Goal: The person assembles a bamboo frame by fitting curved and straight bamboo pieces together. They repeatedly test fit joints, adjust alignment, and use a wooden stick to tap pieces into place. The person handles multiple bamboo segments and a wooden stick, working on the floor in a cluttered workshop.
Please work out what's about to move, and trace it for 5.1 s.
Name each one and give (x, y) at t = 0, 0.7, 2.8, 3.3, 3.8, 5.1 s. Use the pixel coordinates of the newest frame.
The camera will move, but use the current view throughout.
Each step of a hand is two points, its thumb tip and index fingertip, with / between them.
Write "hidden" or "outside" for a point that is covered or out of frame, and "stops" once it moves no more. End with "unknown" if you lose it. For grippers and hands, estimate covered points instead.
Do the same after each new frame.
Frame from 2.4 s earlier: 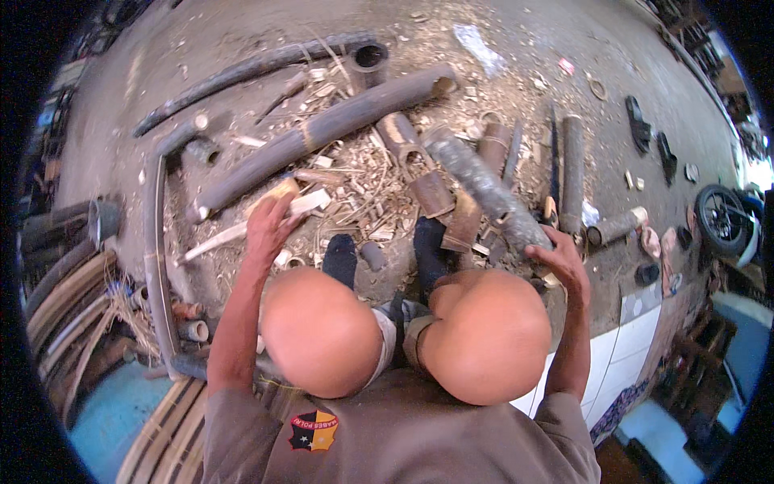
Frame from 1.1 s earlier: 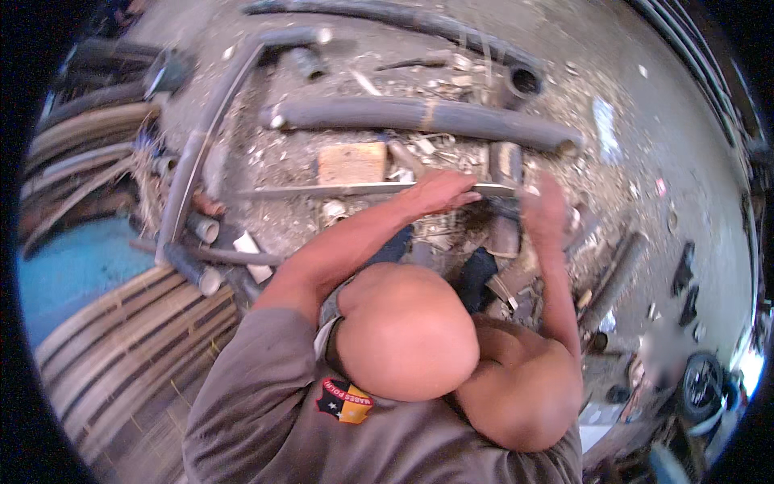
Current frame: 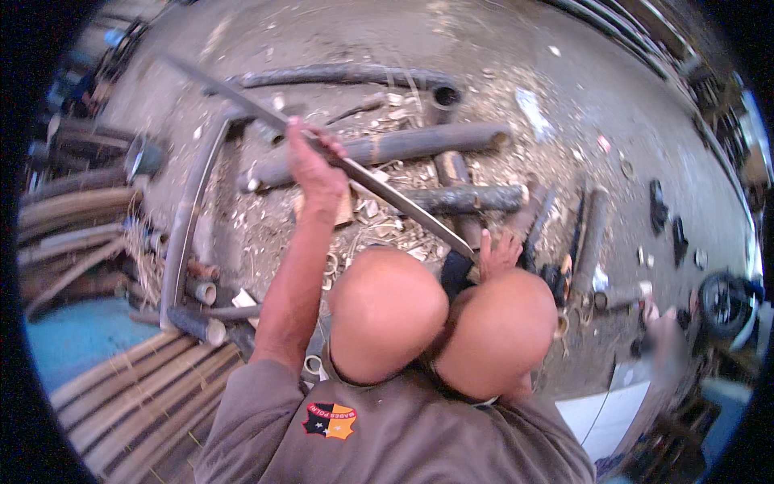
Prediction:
long flat bamboo slat: (333, 157) (351, 121) (583, 153) (588, 171) (610, 238) (502, 65)
mottled dark bamboo tube: (462, 200) (485, 214) (498, 218) (498, 218) hidden (483, 212)
left hand: (292, 122)/(311, 136) (385, 108)/(391, 140) (596, 178)/(567, 175) (596, 192)/(572, 186) (590, 257)/(597, 236) (533, 47)/(521, 53)
right hand: (480, 235)/(502, 231) (493, 255)/(520, 256) unknown

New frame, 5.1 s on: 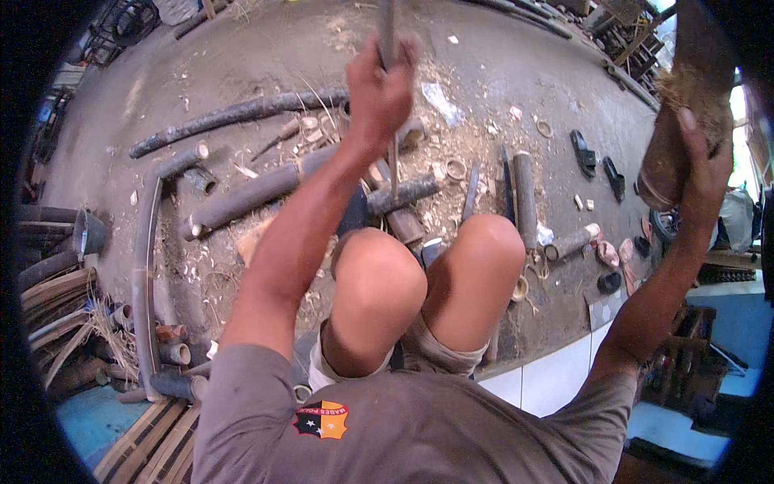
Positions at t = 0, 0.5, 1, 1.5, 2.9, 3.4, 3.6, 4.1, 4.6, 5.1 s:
long flat bamboo slat: (388, 63) (456, 49) (439, 60) (392, 64) (257, 107) (240, 72) (231, 71) (248, 33) (253, 27) (241, 35)
mottled dark bamboo tube: (403, 194) (421, 209) (410, 208) hidden (391, 181) (386, 194) (365, 204) (345, 242) (339, 250) (333, 254)
brown bamboo club with a rough knot: (692, 97) hidden hidden (559, 208) (464, 304) (464, 304) (464, 304) hidden hidden hidden
smooth grey-brown bamboo tube with a slot: (525, 201) (525, 201) (525, 201) hidden (528, 196) (525, 154) (508, 110) hidden hidden hidden
left hand: (412, 40)/(404, 48) (464, 56)/(456, 63) (452, 61)/(446, 68) (424, 60)/(415, 85) (227, 50)/(238, 75) (210, 6)/(224, 13) (203, 18)/(228, 16) (248, 21)/(270, 29) (253, 25)/(274, 41) (244, 30)/(265, 40)

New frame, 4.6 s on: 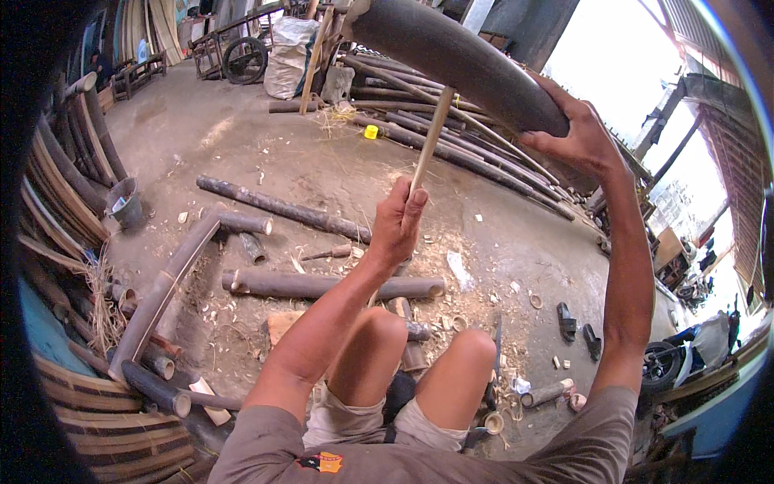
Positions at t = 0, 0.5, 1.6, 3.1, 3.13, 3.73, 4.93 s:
long flat bamboo slat: (415, 188) (412, 191) (440, 204) (433, 234) (436, 234) (396, 282) (359, 298)
mottled dark bamboo tube: (411, 332) (412, 330) (380, 328) (384, 337) (388, 336) hidden (243, 269)
smooth grey-brown bamboo tube with a slot: (466, 63) (458, 65) (487, 81) (487, 129) (490, 129) (463, 113) (470, 303)
left hand: (422, 190)/(416, 200) (423, 193)/(416, 199) (402, 26)/(399, 18) (411, 54)/(408, 52) (404, 55)/(402, 53) (417, 294)/(409, 266) (352, 290)/(335, 280)
right hand: (526, 139)/(526, 69) (529, 138)/(522, 63) (455, 18)/(453, 14) (449, 43)/(454, 42) (448, 50)/(453, 41) (471, 173)/(472, 100) (473, 300)/(486, 297)

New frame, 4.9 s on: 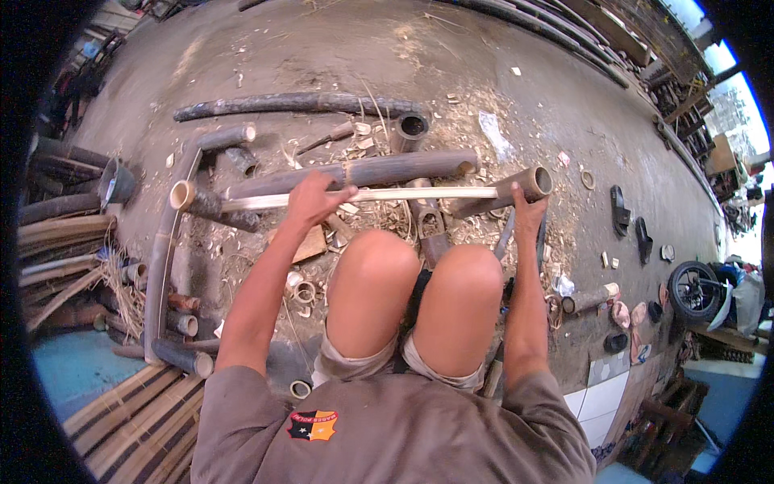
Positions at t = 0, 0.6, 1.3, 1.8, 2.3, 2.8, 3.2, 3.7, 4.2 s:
long flat bamboo slat: (360, 195) (354, 203) (320, 33) (128, 51) (282, 140) (310, 186) (324, 184) (340, 209) (340, 200)
mottled dark bamboo tube: (215, 207) (209, 209) (197, 224) (345, 138) (509, 140) (480, 174) (476, 172) (475, 196) (476, 192)
smooth grey-brown bamboo tube with a slot: (505, 192) (505, 194) outside (224, 32) (118, 217) (170, 223) (200, 210) (193, 221) (188, 214)
left hand: (348, 187)/(329, 178) (358, 160)/(345, 156) (333, 43)/(323, 68) unknown
right hand: (511, 183)/(527, 178) (511, 192)/(528, 187) (482, 211)/(490, 198) (437, 227)/(455, 193) (490, 196)/(549, 165) (484, 168)/(512, 157) (472, 171)/(501, 160) (471, 207)/(496, 193) (462, 202)/(487, 187)

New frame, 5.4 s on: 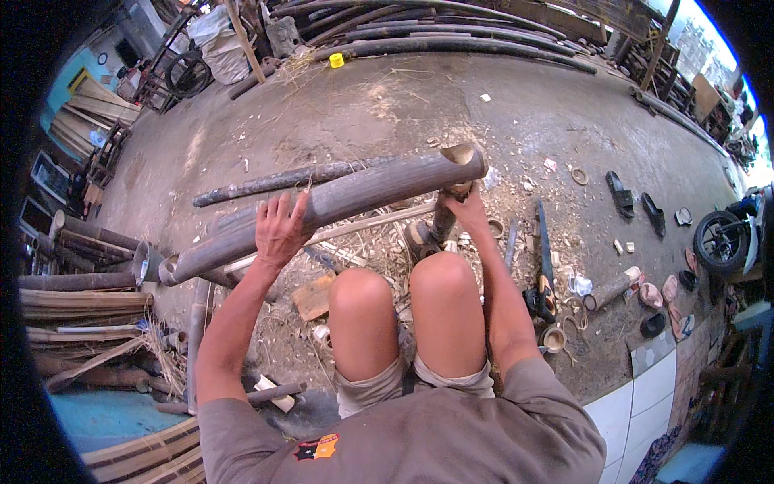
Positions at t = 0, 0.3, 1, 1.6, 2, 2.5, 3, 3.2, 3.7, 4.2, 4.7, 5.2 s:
long flat bamboo slat: (339, 229) (324, 236) (301, 241) (301, 249) (307, 249) (310, 250) (311, 249) (312, 250) (308, 253) (316, 249) (318, 250) (329, 242)
mottled dark bamboo tube: (447, 212) (451, 209) (426, 222) (418, 227) (424, 230) (429, 232) (428, 230) (428, 232) (422, 234) (433, 234) (432, 234) (443, 226)
smooth grey-brown bamboo tube with a slot: (220, 277) (227, 277) (230, 274) (229, 284) (238, 280) (237, 282) (230, 282) (230, 284) (231, 286) (236, 284) stops
long thick bamboo pole with end holes: (317, 206) (316, 209) (290, 210) (298, 222) (307, 221) (310, 218) (310, 218) (311, 219) (310, 223) (320, 220) (325, 223) (332, 214)
left hand: (304, 223)/(309, 189) (307, 217)/(313, 191) (187, 269)/(188, 280) (176, 280)/(195, 256) (187, 272)/(202, 263) (185, 267)/(196, 271) (176, 258)/(195, 254) (174, 259)/(196, 255) (178, 265)/(197, 259) (186, 259)/(206, 255) (189, 267)/(205, 256) (189, 259)/(205, 253)
right hand: (450, 194)/(473, 172) (489, 150)/(486, 149) (494, 151)/(492, 146) (521, 159)/(506, 154) (524, 159)/(507, 153) (522, 156)/(511, 149) (528, 152)/(513, 149) (528, 156)/(517, 151) (513, 172)/(512, 154) (529, 157)/(519, 151) (537, 158)/(523, 153) (547, 140)/(553, 139)

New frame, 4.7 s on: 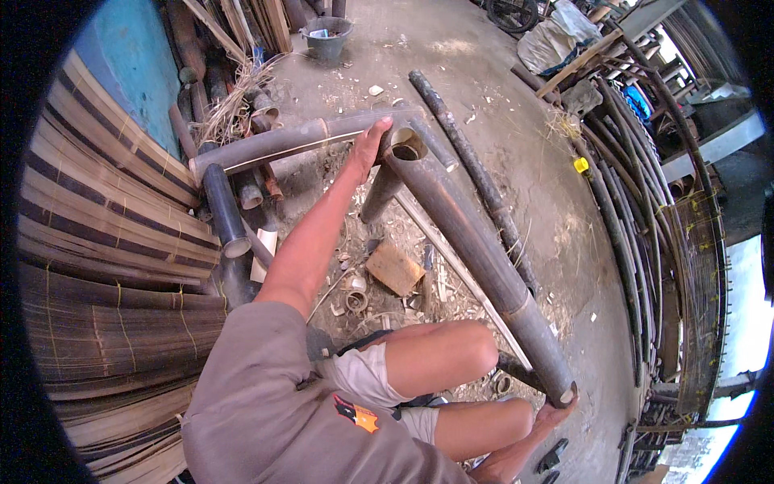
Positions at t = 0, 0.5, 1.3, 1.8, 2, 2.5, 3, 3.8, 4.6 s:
long flat bamboo slat: (460, 269) (467, 273) (444, 246) (448, 255) (454, 260) (478, 287) (500, 313) (495, 287) (508, 298)
mottled dark bamboo tube: (522, 373) (529, 375) (530, 368) (531, 364) (529, 370) (514, 358) (529, 372) (526, 356) (551, 371)
brown bamboo club with a rough knot: hidden hidden hidden hidden hidden hidden (410, 438) (443, 383) (463, 402)
smooth grey-brown bamboo tube with a slot: (383, 186) (391, 189) (380, 188) (378, 188) (388, 194) (368, 186) hidden hidden (439, 256)
long thick bamboo pole with end holes: (497, 276) (504, 276) (487, 264) (490, 262) (499, 279) (473, 261) (512, 286) (514, 259) (523, 271)
left hand: (385, 120)/(393, 128) (398, 121)/(398, 129) (388, 126)/(388, 136) (387, 130)/(383, 142) (390, 132)/(382, 146) (358, 108)/(346, 101) (476, 272)/(519, 251) (480, 248)/(519, 231) (495, 266)/(533, 251)
right hand: (579, 396)/(577, 382) (590, 394)/(591, 395) (492, 149)/(488, 177) (476, 143)/(469, 165) (461, 161)/(454, 178) (521, 380)/(512, 386) (416, 422)/(429, 431) (438, 386)/(450, 379) (471, 400)/(466, 394)

